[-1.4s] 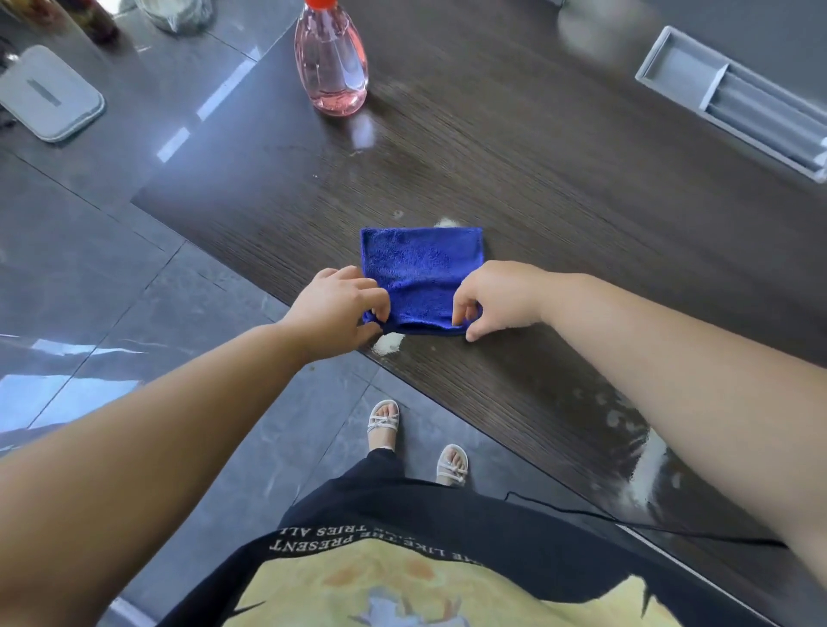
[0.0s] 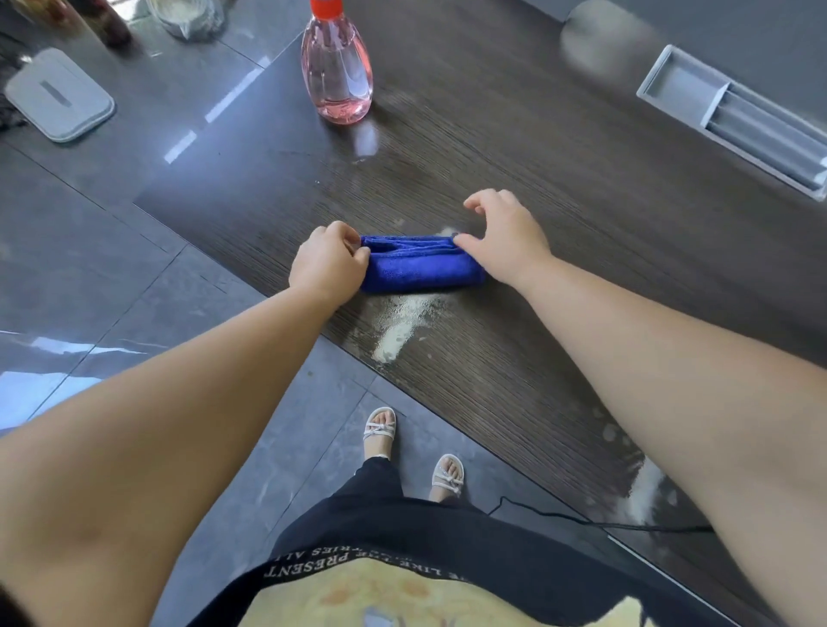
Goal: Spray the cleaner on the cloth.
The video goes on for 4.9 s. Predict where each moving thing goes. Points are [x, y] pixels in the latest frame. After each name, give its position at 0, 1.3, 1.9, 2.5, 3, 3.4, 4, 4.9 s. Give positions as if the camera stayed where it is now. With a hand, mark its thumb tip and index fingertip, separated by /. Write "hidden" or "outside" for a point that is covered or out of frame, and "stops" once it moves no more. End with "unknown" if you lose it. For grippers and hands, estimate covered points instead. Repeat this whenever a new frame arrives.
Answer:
blue microfiber cloth: [421, 265] [375, 189] stops
pink spray bottle: [337, 62] [337, 62] [337, 62] [397, 117] [485, 242] [469, 281] [493, 272] [459, 275]
left hand: [366, 242]/[357, 237] [363, 224]/[368, 189] [322, 161]/[302, 140] [324, 177]/[309, 159] [342, 228]/[324, 173] [347, 251]/[325, 183] [352, 261]/[328, 184] [356, 260]/[330, 188]
right hand: [455, 234]/[464, 207] [399, 201]/[397, 191] [302, 21]/outside [334, 29]/[357, 6] [411, 168]/[403, 164] [386, 215]/[375, 212] [418, 205]/[419, 204] [381, 209]/[385, 207]

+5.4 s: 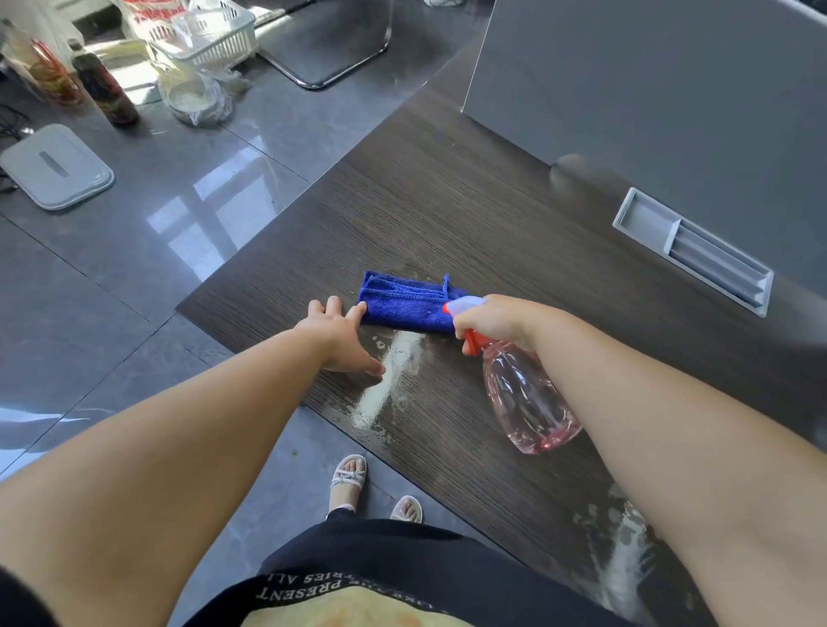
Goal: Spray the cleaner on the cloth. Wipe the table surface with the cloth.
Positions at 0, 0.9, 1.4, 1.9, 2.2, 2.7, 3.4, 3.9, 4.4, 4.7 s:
blue microfiber cloth: [412, 304] [412, 304] [412, 304] [412, 304] [412, 304] [412, 304] [412, 304] [412, 304] [412, 299] [424, 287]
pink spray bottle: [518, 380] [510, 378] [520, 377] [486, 368] [518, 373] [517, 372] [453, 290] [408, 198] [402, 181] [398, 186]
left hand: [388, 368]/[363, 297] [383, 372]/[364, 297] [384, 370]/[364, 297] [383, 368]/[363, 298] [384, 367]/[364, 297] [386, 338]/[362, 299] [474, 311]/[442, 263] [423, 217]/[412, 185] [422, 214]/[387, 169] [380, 260]/[358, 227]
right hand: [460, 334]/[452, 326] [449, 334]/[437, 337] [461, 328]/[461, 331] [425, 318]/[426, 315] [458, 325]/[457, 326] [454, 323]/[457, 324] [427, 222]/[452, 208] [410, 188]/[451, 155] [401, 298]/[407, 273] [423, 295]/[429, 285]

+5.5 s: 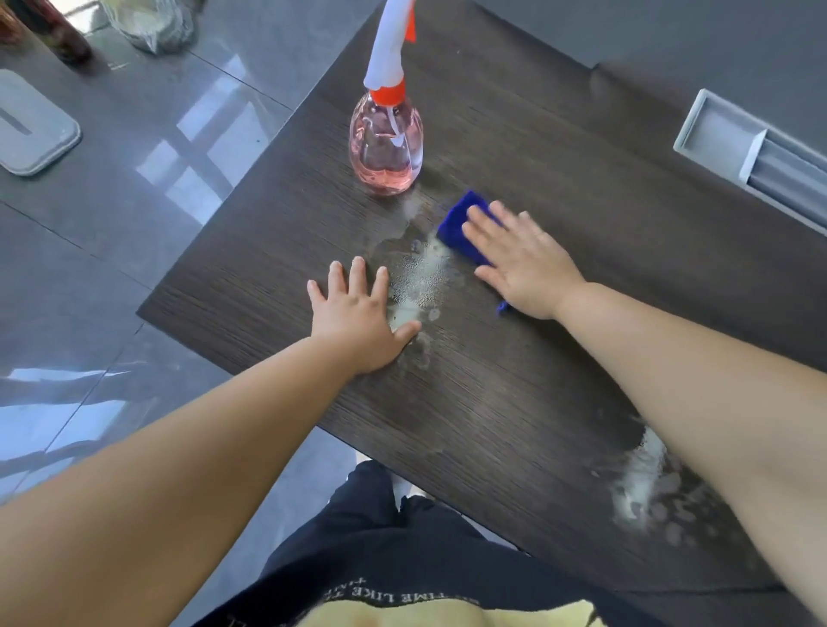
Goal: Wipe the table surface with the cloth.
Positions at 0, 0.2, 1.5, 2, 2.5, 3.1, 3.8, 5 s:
blue microfiber cloth: [485, 246] [510, 202] [480, 272] [446, 298] [360, 332] [491, 384] [558, 343] [564, 289]
left hand: [418, 316]/[382, 260] [412, 316]/[381, 260] [363, 348]/[351, 313] [336, 373]/[320, 332] [314, 367]/[306, 335] [379, 382]/[373, 341] [490, 366]/[463, 325] [501, 386]/[459, 325]
right hand: [474, 268]/[472, 222] [468, 211]/[494, 170] [434, 275]/[448, 225] [396, 305]/[411, 250] [348, 365]/[326, 318] [470, 406]/[451, 363] [506, 357]/[503, 304] [510, 301]/[514, 249]

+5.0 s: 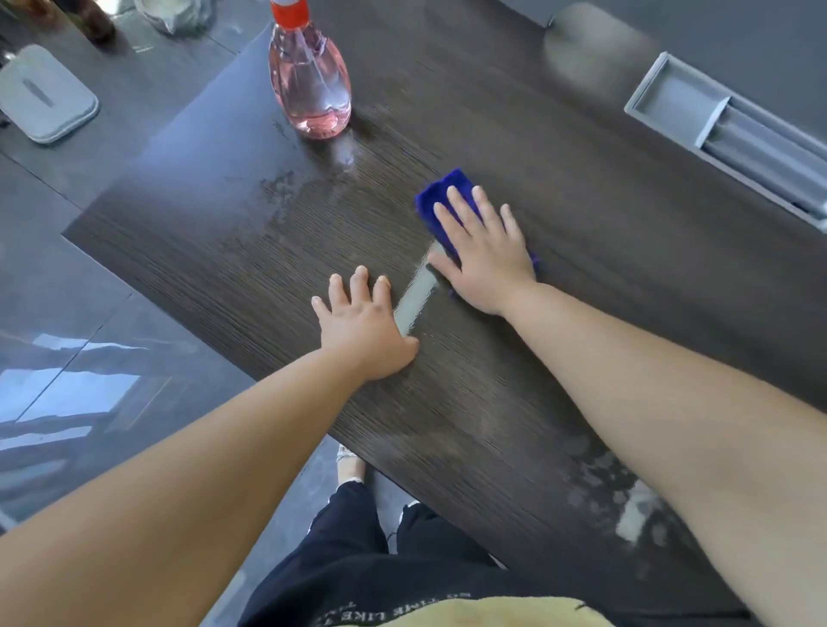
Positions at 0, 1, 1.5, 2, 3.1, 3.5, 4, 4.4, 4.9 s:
blue microfiber cloth: [473, 231] [610, 239] [651, 294] [584, 327] [381, 346] [424, 420] [541, 444] [634, 410] [619, 374]
left hand: [413, 333]/[380, 272] [509, 347]/[473, 287] [487, 338]/[471, 292] [410, 370]/[400, 326] [297, 391]/[300, 358] [323, 401]/[322, 357] [433, 433]/[428, 378] [503, 445]/[490, 400] [468, 449]/[457, 410]
right hand: [433, 251]/[443, 200] [575, 248]/[589, 204] [615, 303]/[637, 262] [539, 330]/[565, 284] [358, 371]/[341, 324] [407, 464]/[385, 412] [507, 472]/[495, 415] [595, 417]/[606, 367] [568, 384]/[591, 334]

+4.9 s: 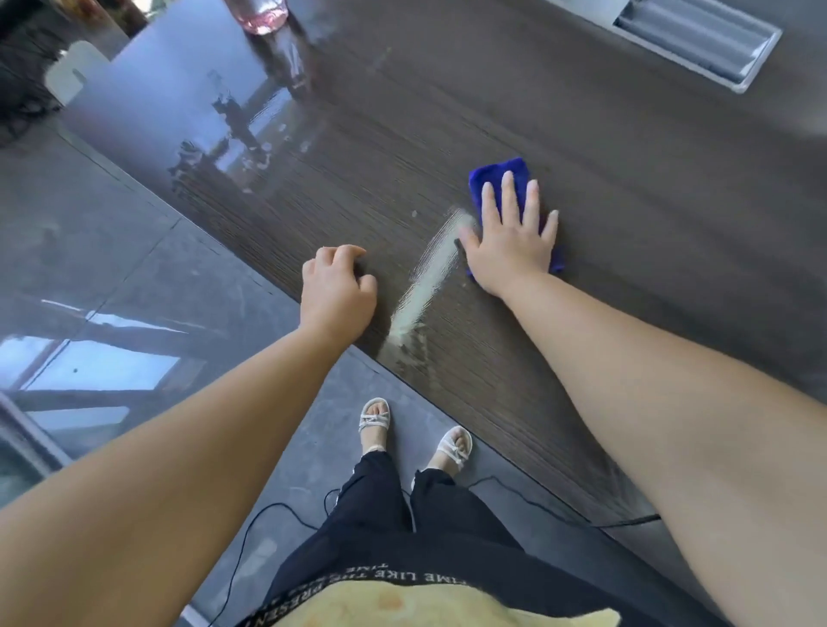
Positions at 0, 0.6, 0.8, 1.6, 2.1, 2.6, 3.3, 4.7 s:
blue microfiber cloth: [512, 217] [426, 335] [476, 288] [606, 255] [637, 249] [673, 220] [692, 243] [758, 424]
left hand: [361, 270]/[359, 246] [351, 284]/[351, 265] [367, 278]/[369, 261] [455, 279]/[456, 256] [505, 245]/[501, 216] [530, 212]/[533, 193] [589, 257]/[600, 224] [596, 405]/[617, 358]
right hand: [462, 225]/[487, 184] [422, 377]/[390, 346] [447, 319]/[434, 278] [562, 261]/[577, 221] [586, 238]/[626, 207] [623, 207]/[669, 183] [655, 231]/[688, 202] [716, 399]/[756, 371]

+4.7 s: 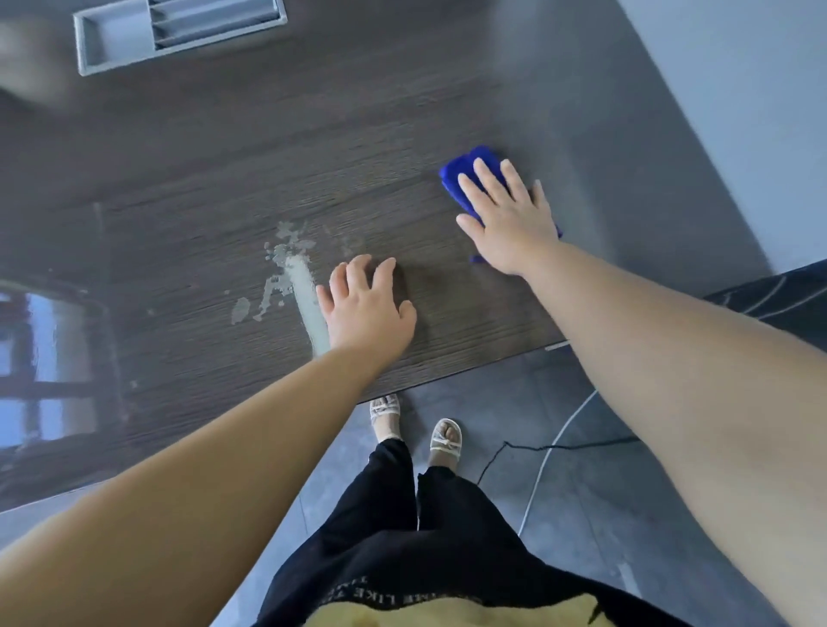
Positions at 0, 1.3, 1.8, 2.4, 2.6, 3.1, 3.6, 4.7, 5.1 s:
blue microfiber cloth: [495, 203] [406, 330] [352, 374] [321, 297] [271, 317] [268, 402] [219, 418] [486, 310] [409, 345]
left hand: [403, 296]/[385, 254] [322, 371]/[315, 331] [261, 398]/[251, 355] [202, 421]/[182, 391] [188, 422]/[178, 388] [167, 442]/[165, 407] [147, 463]/[140, 429] [364, 371]/[357, 336] [328, 393]/[320, 358]
right hand: [461, 215]/[464, 175] [378, 365]/[365, 316] [336, 426]/[314, 383] [289, 329]/[277, 287] [235, 355]/[223, 305] [264, 449]/[238, 420] [211, 472]/[170, 438] [461, 338]/[449, 294] [383, 383]/[373, 331]

